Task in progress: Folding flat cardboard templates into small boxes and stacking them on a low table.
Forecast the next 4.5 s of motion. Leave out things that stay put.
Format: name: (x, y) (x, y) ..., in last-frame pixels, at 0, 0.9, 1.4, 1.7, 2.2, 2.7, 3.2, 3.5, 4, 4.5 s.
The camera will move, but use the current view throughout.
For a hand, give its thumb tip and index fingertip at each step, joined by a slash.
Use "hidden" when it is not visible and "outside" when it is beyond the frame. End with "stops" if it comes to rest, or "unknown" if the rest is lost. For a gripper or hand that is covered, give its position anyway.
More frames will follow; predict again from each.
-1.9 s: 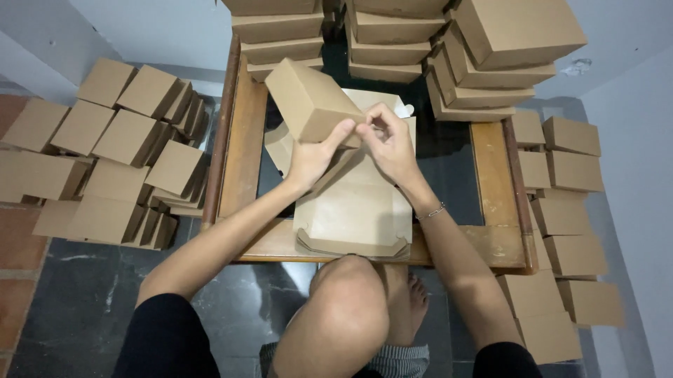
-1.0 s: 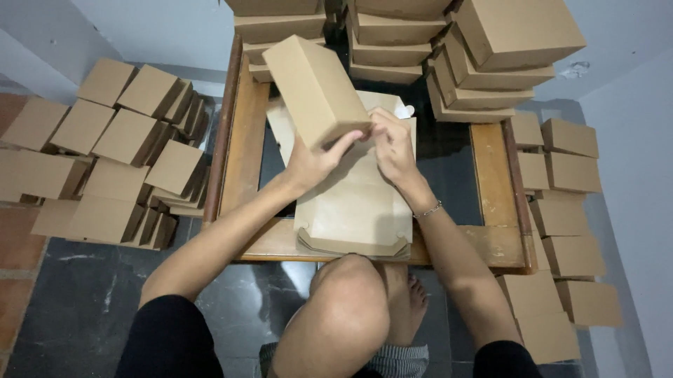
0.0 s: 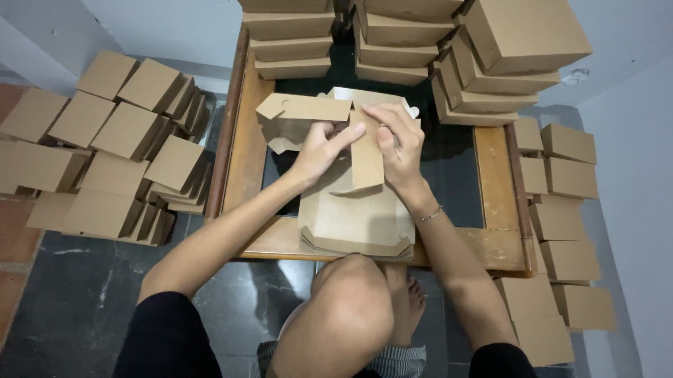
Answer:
partly folded brown cardboard box: (324, 131) (325, 120) (326, 115) (328, 115) (333, 143) (288, 112) (301, 128) (307, 125) (320, 112) (323, 108)
left hand: (362, 127)/(361, 132) (359, 131)/(365, 115) (357, 130)/(367, 121) (362, 131)/(369, 114) (372, 148)/(372, 138) (349, 133)/(340, 121) (357, 138)/(357, 139) (357, 140)/(361, 150) (358, 130)/(357, 131) (355, 130)/(353, 129)
right hand: (383, 125)/(363, 106) (381, 120)/(363, 95) (379, 115)/(368, 90) (385, 112)/(373, 86) (383, 133)/(365, 108) (376, 125)/(363, 129) (365, 113)/(361, 121) (357, 126)/(368, 122) (362, 121)/(374, 120) (365, 117)/(374, 118)

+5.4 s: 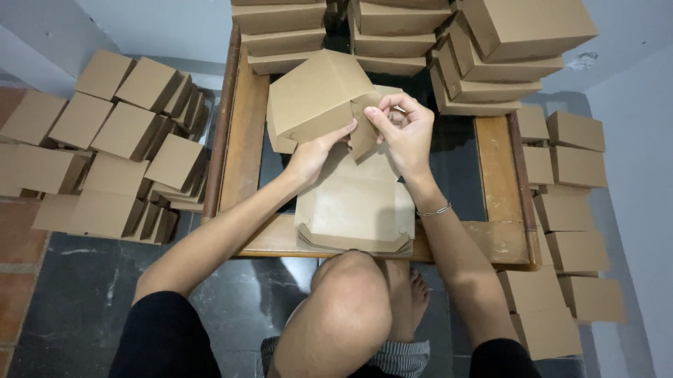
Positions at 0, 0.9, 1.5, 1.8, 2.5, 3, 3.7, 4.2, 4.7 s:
partly folded brown cardboard box: (323, 105) (323, 109) (319, 107) (315, 108) (318, 109) (310, 115) (304, 111) (315, 97) (330, 112)
left hand: (355, 128)/(352, 126) (355, 138)/(358, 131) (357, 138)/(348, 115) (356, 136)/(338, 110) (363, 144)/(349, 127) (334, 112)/(349, 110) (336, 151)/(338, 137) (343, 144)/(340, 140) (370, 162)/(364, 141)
right hand: (367, 108)/(376, 111) (380, 98)/(377, 86) (358, 116)/(363, 103) (372, 106)/(366, 97) (363, 111)/(364, 105) (353, 127)/(354, 94) (353, 133)/(360, 95) (346, 123)/(351, 102) (359, 114)/(383, 90)

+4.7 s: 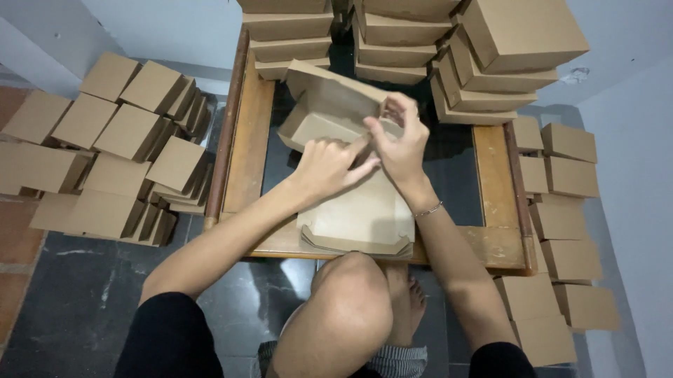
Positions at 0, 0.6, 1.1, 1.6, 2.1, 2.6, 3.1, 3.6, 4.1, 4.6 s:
partly folded brown cardboard box: (334, 113) (330, 121) (326, 116) (323, 116) (313, 121) (307, 125) (315, 118) (315, 121) stops
left hand: (372, 163)/(367, 142) (375, 134)/(370, 121) (354, 124)/(349, 125) (337, 111)/(336, 113) (356, 129)/(354, 133) (355, 124)/(356, 121) (352, 115)/(351, 115) (357, 123)/(358, 123) (356, 124)/(356, 122) (351, 126)/(353, 117)
right hand: (363, 116)/(387, 94) (367, 122)/(385, 107) (352, 128)/(368, 108) (381, 114)/(377, 104) (360, 126)/(363, 114) (362, 117)/(361, 107) (375, 111)/(371, 108) (366, 117)/(367, 116) stops

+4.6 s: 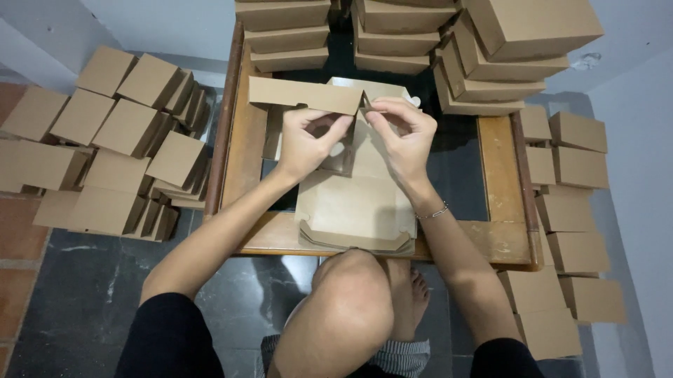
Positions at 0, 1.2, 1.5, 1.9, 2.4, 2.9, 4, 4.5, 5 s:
partly folded brown cardboard box: (309, 119) (308, 118) (309, 114) (310, 115) (308, 100) (307, 103) (310, 114) (314, 119) (311, 120)
left hand: (350, 120)/(352, 110) (357, 121)/(353, 116) (353, 122)/(351, 117) (352, 121)/(347, 118) (351, 116)/(349, 117) (348, 116)/(350, 120) (357, 129)/(361, 102) (379, 161)/(361, 110) (373, 152)/(365, 110)

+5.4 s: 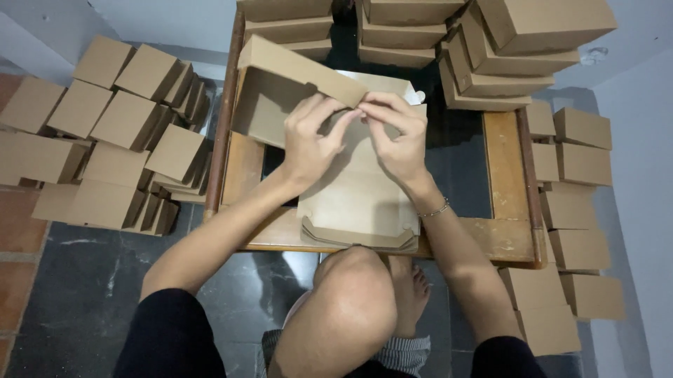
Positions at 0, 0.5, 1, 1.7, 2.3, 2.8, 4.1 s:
partly folded brown cardboard box: (298, 94) (304, 104) (335, 112) stops
left hand: (358, 115)/(352, 114) (359, 132)/(360, 131) (364, 154)/(365, 135) (366, 163)/(361, 143) (366, 162)/(361, 142) stops
right hand: (368, 108)/(356, 106) (360, 106)/(366, 89) (377, 147)/(389, 149) (364, 140)/(371, 146) (370, 136)/(369, 138) (370, 139)/(372, 144) (372, 137)/(366, 129)

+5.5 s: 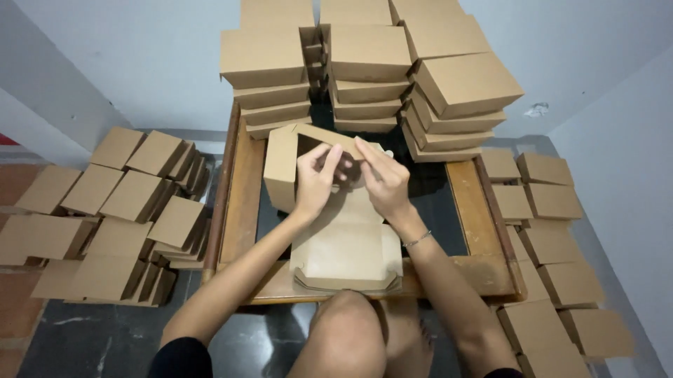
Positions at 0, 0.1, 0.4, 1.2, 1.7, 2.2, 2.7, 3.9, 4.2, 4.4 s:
partly folded brown cardboard box: (316, 164) (310, 155) (312, 162) (311, 174) (300, 170) (298, 171) (301, 176) (300, 174) stops
left hand: (337, 145)/(345, 160) (330, 138)/(341, 150) (337, 153)/(342, 158) (360, 179)/(357, 170) (341, 163)/(344, 160) (332, 158)/(339, 157) (341, 159)/(342, 153) (340, 161)/(339, 157) (338, 162)/(336, 158) (335, 160)/(332, 149)
right hand: (363, 157)/(354, 141) (363, 154)/(353, 143) (352, 167)/(351, 147) (348, 161)/(347, 147) (330, 156)/(335, 156) (326, 149)/(332, 151) (340, 149)/(342, 154) (335, 146)/(337, 151) (335, 151)/(334, 156) (333, 149)/(324, 147)

